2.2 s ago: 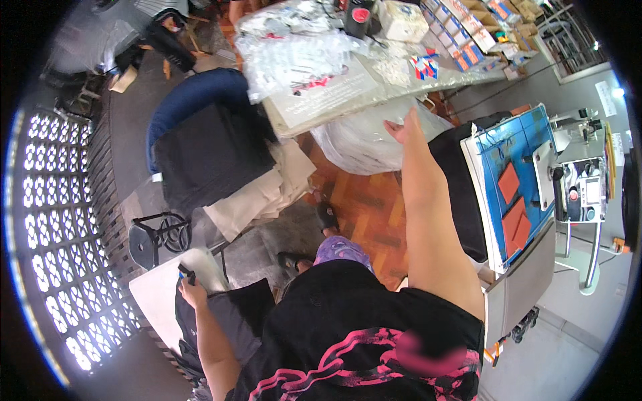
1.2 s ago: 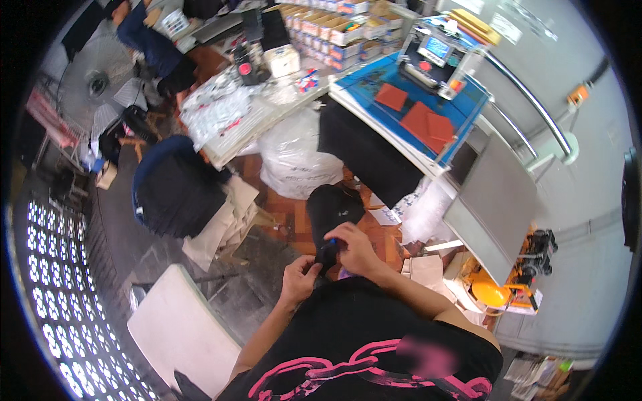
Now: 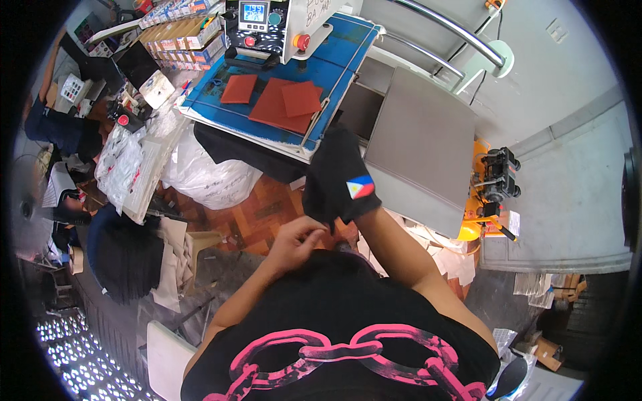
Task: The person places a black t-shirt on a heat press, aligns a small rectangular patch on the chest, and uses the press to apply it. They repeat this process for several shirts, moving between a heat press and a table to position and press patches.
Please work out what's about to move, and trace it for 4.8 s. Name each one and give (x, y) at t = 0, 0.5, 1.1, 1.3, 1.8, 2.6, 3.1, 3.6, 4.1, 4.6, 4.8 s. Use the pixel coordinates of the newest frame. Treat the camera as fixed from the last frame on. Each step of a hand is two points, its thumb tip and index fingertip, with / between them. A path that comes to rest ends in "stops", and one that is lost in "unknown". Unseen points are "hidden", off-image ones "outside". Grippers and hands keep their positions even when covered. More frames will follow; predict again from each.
black t-shirt with flag sleeve patch: (336, 180) (392, 167) (373, 115) (370, 79) (366, 93) (369, 105) (365, 103) (352, 107) (374, 103) (362, 110) (362, 110)
blue and white heat press head: (281, 55) (281, 55) (281, 55) (281, 55) (281, 55) (281, 55) (281, 55) (281, 55) (281, 55) (289, 49) (313, 53)
left hand: (320, 233)/(324, 230) (369, 149)/(374, 129) (384, 55)/(382, 57) (381, 20)/(373, 23) (388, 57)/(383, 59) (386, 83)/(384, 80) (378, 115)/(381, 114) (394, 132)/(391, 105) (380, 107)/(379, 97) (269, 72)/(238, 67) (299, 87)/(273, 70)
right hand: (310, 166)/(314, 147) (362, 163)/(366, 133) (437, 94)/(412, 89) (426, 55)/(419, 59) (412, 72)/(411, 76) (419, 95)/(417, 93) (418, 119)/(416, 116) (398, 111)/(402, 100) (405, 116)/(416, 104) (425, 141)/(421, 135) (410, 148)/(407, 144)

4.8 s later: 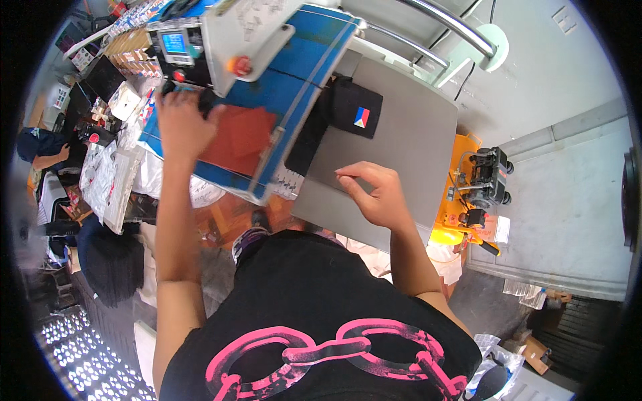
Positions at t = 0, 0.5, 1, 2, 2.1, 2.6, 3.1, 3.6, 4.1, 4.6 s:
black t-shirt with white neck tag: (265, 176) (265, 176) (203, 112) (211, 111) (185, 119) (174, 221) (178, 112) (216, 110) (215, 110) (221, 116)
blue and white heat press head: (246, 60) (357, 82) (431, 115) (397, 108) stops
left hand: (222, 109)/(195, 92) (191, 180)/(191, 169) (165, 124)/(166, 122) (165, 123)/(167, 112) (170, 108)/(173, 94) (164, 139)/(166, 133) (149, 64)/(150, 60) (168, 125)/(165, 126) (170, 121)/(167, 121) (172, 122)/(169, 122)
right hand: (345, 179)/(342, 173) (372, 116)/(432, 125) (468, 161)/(492, 176) (192, 82)/(212, 77) (181, 84)/(193, 78) (178, 356)/(193, 362) (264, 91)/(282, 97) (251, 151)/(258, 163) (249, 149)/(257, 151) (256, 164)/(271, 156)

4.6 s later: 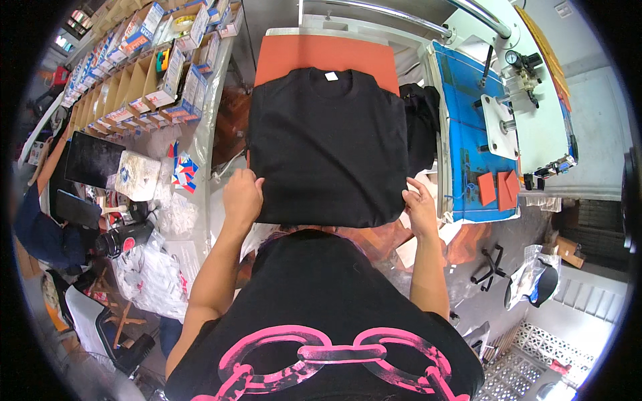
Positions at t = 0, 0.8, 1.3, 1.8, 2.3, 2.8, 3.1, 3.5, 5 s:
small red square pad: (487, 188) (487, 188) (485, 178) (346, 150) (323, 54) hidden hidden hidden hidden
left hand: (259, 178)/(252, 179) (239, 206)/(239, 209) (226, 188)/(228, 191) (317, 135)/(319, 123) (312, 49)/(320, 42) (322, 86)/(321, 79) (318, 93)/(313, 88) (319, 90)/(314, 84) (138, 158)/(130, 170)
right hand: (403, 193)/(408, 179) (408, 212)/(409, 214) (478, 181)/(490, 176) (369, 143)/(368, 141) (338, 98)/(341, 86) (344, 94)/(344, 86) (343, 94)/(344, 90) (345, 91)/(347, 86) (360, 171)/(365, 165)

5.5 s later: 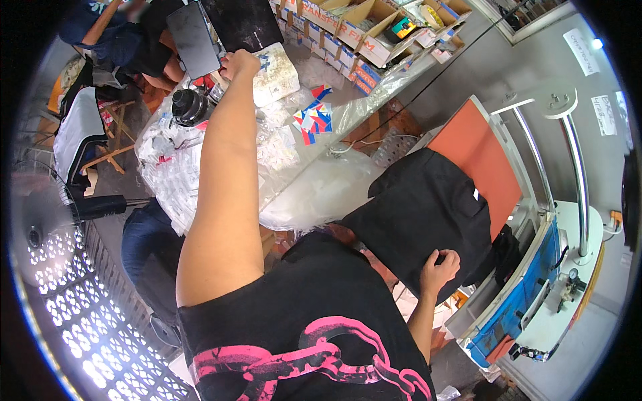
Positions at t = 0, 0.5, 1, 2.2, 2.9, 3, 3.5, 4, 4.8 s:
black t-shirt with flag sleeve patch: (504, 253) (504, 253) (504, 253) (504, 253) (504, 253) (504, 253) (504, 253) (497, 257) (489, 263)
blue and white heat press head: (537, 296) (537, 296) (537, 296) (537, 296) (537, 296) (539, 303) (537, 291) (515, 260) (488, 195)
small rectangular label transfer: (262, 63) (335, 75) (444, 221) (468, 199) (471, 202) (471, 202) (471, 202) hidden hidden
left hand: (251, 61)/(242, 58) (320, 71)/(323, 69) (436, 207)/(440, 201) (450, 201)/(461, 193) (402, 143)/(398, 144) (357, 148)/(355, 144) (307, 211)/(309, 212) (310, 235)/(310, 234) (295, 283)/(291, 283)
right hand: (436, 253)/(443, 254) (438, 250)/(439, 250) (449, 228)/(446, 228) (455, 218)/(467, 210) (522, 331)/(520, 335) (519, 347)/(514, 351) (519, 329)/(512, 333) (493, 299)/(535, 316) (501, 253)/(507, 249)

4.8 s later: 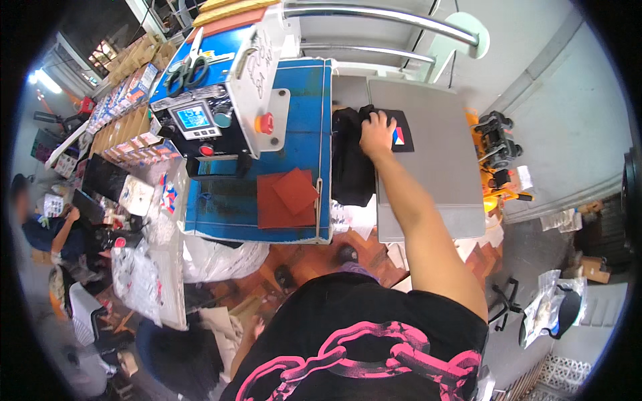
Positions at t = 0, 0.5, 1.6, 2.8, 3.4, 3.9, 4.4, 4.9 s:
black t-shirt with flag sleeve patch: (361, 150) (411, 172) (441, 245) (440, 244) (474, 260) (444, 251) (457, 215) (416, 180)
left hand: (262, 312)/(262, 315) (364, 218)/(355, 205) (354, 270)/(359, 260) (380, 263)/(371, 254) (416, 259)/(422, 249) (387, 245)/(388, 240) (374, 187)/(381, 172) (370, 202)/(356, 207)
right hand: (365, 131)/(368, 122) (482, 161)/(481, 151) (507, 255)/(513, 251) (522, 241)/(517, 223) (531, 256)/(530, 247) (514, 246)/(512, 240) (525, 210)/(527, 204) (475, 209)/(478, 213)

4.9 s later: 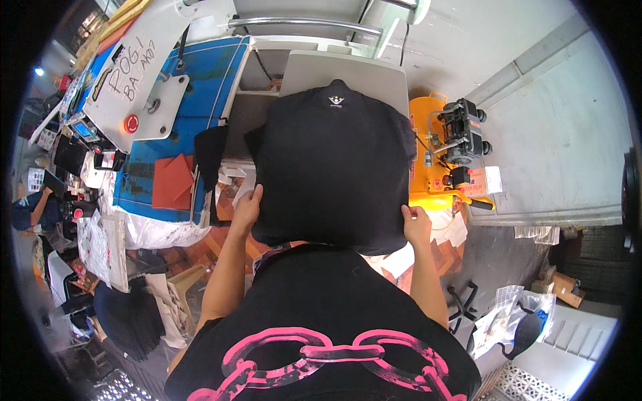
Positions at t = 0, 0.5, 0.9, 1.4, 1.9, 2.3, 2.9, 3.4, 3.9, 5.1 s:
black t-shirt with flag sleeve patch: (333, 165) (333, 166) (327, 179) (331, 178) (334, 177) (333, 172) stops
blue and white heat press head: (155, 110) (155, 110) (155, 110) (155, 110) (155, 110) (155, 110) (155, 110) (155, 94) (218, 102) (350, 111)
small red square pad: (177, 176) (177, 176) (177, 176) (225, 132) hidden hidden hidden hidden hidden hidden
left hand: (265, 187)/(257, 190) (254, 197)/(255, 199) (223, 187)/(218, 181) (212, 134)/(216, 121) (334, 117)/(341, 120) (290, 117)/(294, 110) (134, 241)/(133, 234) (165, 265)/(166, 261) (165, 244)/(167, 240) (185, 91)/(190, 90)
right hand: (403, 208)/(410, 213) (410, 235)/(414, 236) (363, 168)/(373, 149) (360, 123)/(361, 114) (356, 113)/(360, 109) (336, 131)/(344, 113) (133, 206)/(124, 198) (120, 168)/(112, 148) (196, 174)/(198, 147) (406, 120)/(449, 137)

